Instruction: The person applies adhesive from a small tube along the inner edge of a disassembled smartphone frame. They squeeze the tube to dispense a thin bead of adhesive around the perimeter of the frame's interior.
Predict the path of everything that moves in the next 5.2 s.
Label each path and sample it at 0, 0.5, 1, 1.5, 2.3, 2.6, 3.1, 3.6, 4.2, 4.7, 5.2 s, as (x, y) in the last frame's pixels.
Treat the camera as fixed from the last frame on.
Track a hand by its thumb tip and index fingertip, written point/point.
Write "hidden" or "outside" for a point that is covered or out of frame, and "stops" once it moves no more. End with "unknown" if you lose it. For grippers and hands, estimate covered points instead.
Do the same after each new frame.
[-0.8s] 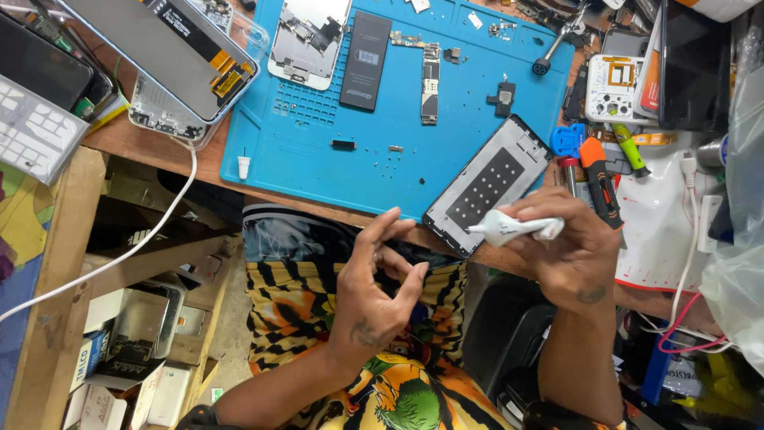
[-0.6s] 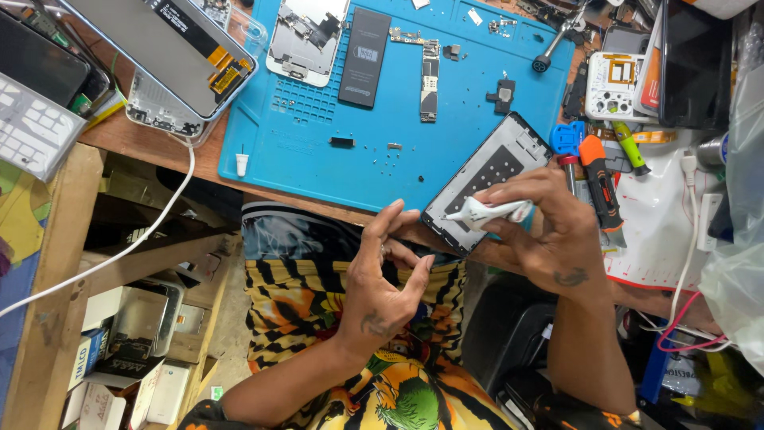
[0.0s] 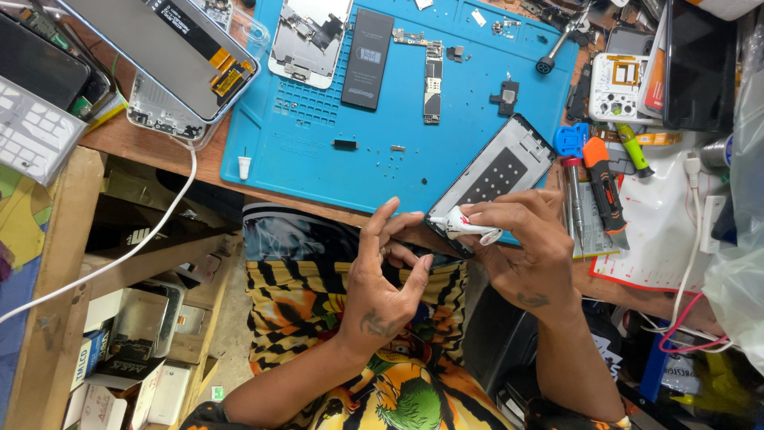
small white adhesive tube: (463, 225) (463, 224) (463, 225) (464, 226) (469, 220) (468, 220) (473, 217) (474, 216) (476, 215) (478, 215) (482, 211)
right hand: (464, 235)/(474, 218) (464, 237)/(473, 220) (464, 236)/(475, 219) (466, 235)/(476, 220) (465, 230)/(479, 215) (465, 230)/(481, 215) (466, 228)/(484, 213) (468, 227)/(484, 214) (468, 225)/(485, 212) (469, 224)/(489, 211) (474, 220)/(492, 206)

